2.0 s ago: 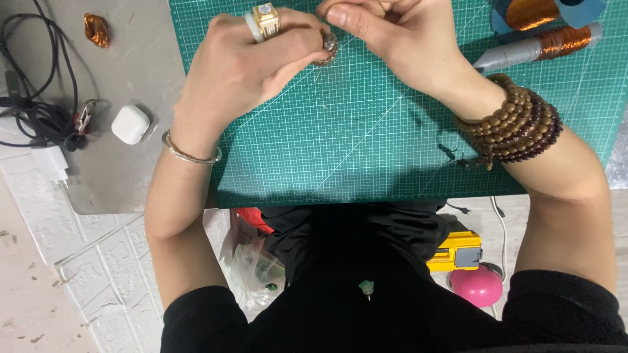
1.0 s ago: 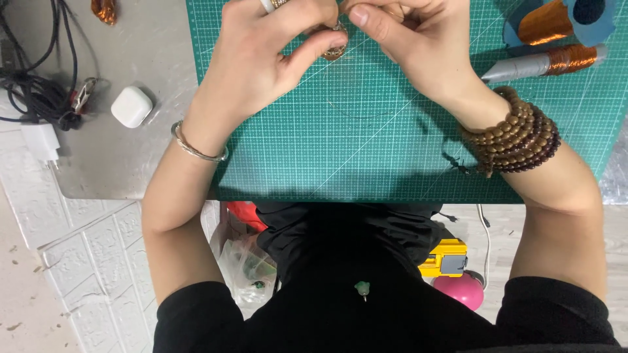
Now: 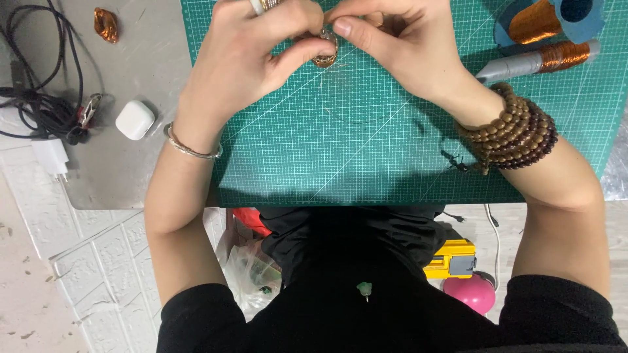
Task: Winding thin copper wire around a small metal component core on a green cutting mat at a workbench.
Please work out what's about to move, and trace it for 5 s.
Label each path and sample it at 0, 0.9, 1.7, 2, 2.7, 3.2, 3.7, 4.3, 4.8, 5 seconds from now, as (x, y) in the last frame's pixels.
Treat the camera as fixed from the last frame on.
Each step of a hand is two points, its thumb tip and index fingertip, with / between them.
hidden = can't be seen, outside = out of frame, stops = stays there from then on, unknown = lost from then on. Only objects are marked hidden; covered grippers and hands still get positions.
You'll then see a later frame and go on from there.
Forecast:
small metal core wound with copper wire: (326, 50) (324, 51) (321, 47) (321, 47) hidden hidden (318, 34) (325, 43) (322, 50) (322, 50)
left hand: (337, 40)/(312, 41) (335, 41)/(318, 49) (330, 31)/(312, 31) (333, 26)/(312, 19) (328, 46)/(325, 26) (345, 32)/(326, 35) (336, 31)/(320, 25) (308, 43)/(325, 12) (314, 31)/(321, 26) (321, 33)/(315, 27)
right hand: (337, 23)/(330, 23) (335, 30)/(329, 27) (342, 27)/(335, 17) (345, 26)/(338, 22) (331, 69)/(318, 43) (327, 76)/(310, 52) (324, 62)/(328, 38) (326, 62)/(328, 28) (329, 62)/(326, 29) (336, 63)/(334, 37)

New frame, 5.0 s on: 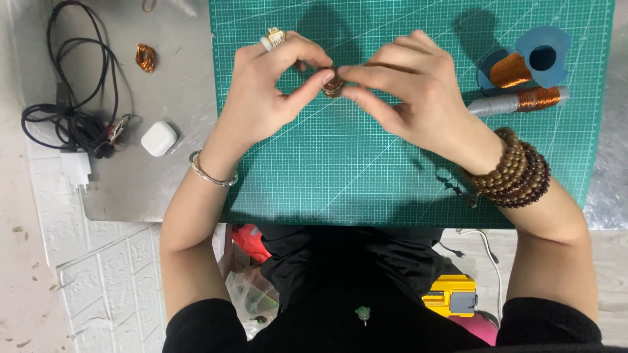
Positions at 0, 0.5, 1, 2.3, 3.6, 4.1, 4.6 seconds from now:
left hand: (332, 71)/(328, 66) (335, 82)/(333, 74) (331, 83)/(337, 76) (339, 89)/(331, 84) (342, 82)/(336, 73) (338, 71)/(332, 69) (331, 67)/(322, 63)
right hand: (343, 95)/(342, 74) (340, 91)/(335, 79) (336, 85)/(338, 85) (337, 87)/(339, 86) (342, 72)/(343, 72) (346, 68)/(343, 68) (347, 77)/(341, 79)

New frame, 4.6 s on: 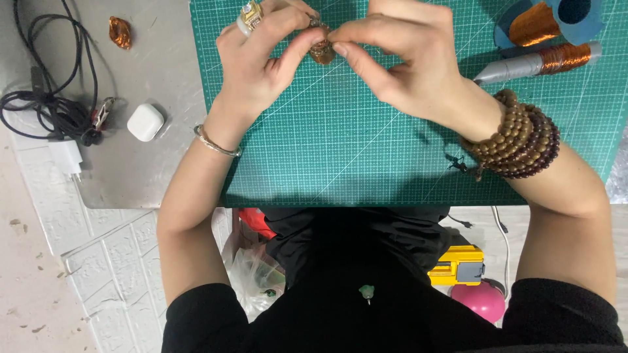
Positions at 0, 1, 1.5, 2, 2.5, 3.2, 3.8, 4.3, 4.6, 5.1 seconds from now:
small metal core wound with copper wire: (321, 46) (327, 39) (328, 36) (328, 31) (330, 41) (323, 43) (323, 50) stops
left hand: (321, 29)/(310, 25) (331, 47)/(321, 29) (330, 37)/(325, 28) (331, 44)/(328, 27) (326, 24)/outside (318, 25)/(324, 11) (322, 38)/(316, 31) (342, 52)/(326, 46) (341, 52)/(326, 44) (338, 47)/(325, 25)
right hand: (338, 41)/(332, 44) (336, 58)/(328, 52) (334, 57)/(328, 50) (334, 56)/(326, 46) (344, 44)/(335, 32) (345, 30)/(343, 28) (338, 41)/(334, 40) (343, 39)/(340, 39) stops

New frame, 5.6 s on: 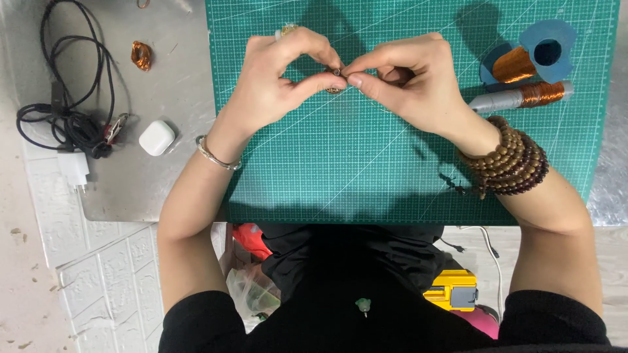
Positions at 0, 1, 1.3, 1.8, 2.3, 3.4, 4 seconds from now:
left hand: (349, 82)/(337, 67) (352, 85)/(343, 72) (351, 76)/(344, 70) (345, 65)/(337, 66) (349, 68)/(335, 76) (352, 73)/(343, 79) (350, 74)/(345, 78)
right hand: (351, 77)/(345, 74) (355, 62)/(349, 62) (356, 54)/(353, 54) (349, 67)/(380, 73) (351, 62)/(407, 78) (348, 74)/(375, 78) (348, 76)/(355, 79)

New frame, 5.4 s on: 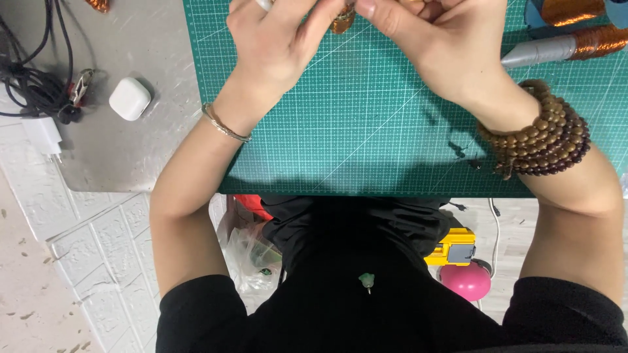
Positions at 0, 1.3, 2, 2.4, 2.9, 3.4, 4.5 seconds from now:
left hand: outside outside outside outside outside outside (353, 4)/outside
right hand: (369, 4)/(403, 35) (358, 29)/(350, 8) (350, 25)/(338, 2) (357, 13)/outside outside (362, 2)/outside outside

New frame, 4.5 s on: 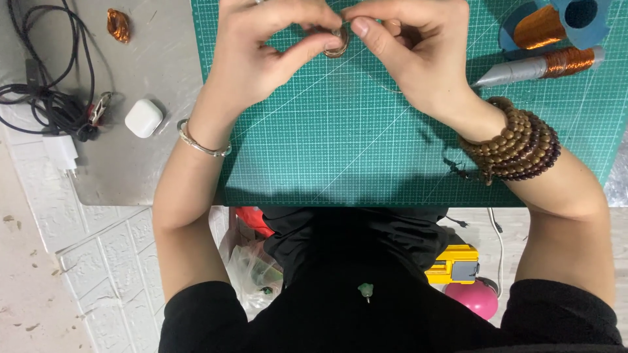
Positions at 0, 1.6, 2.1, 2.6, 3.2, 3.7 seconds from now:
left hand: (344, 36)/(336, 25) (341, 41)/(338, 44) (341, 38)/(332, 39) (329, 31)/(329, 29) (339, 32)/(340, 31) (339, 51)/(337, 41)
right hand: (357, 21)/(347, 19) (344, 35)/(333, 31) unknown

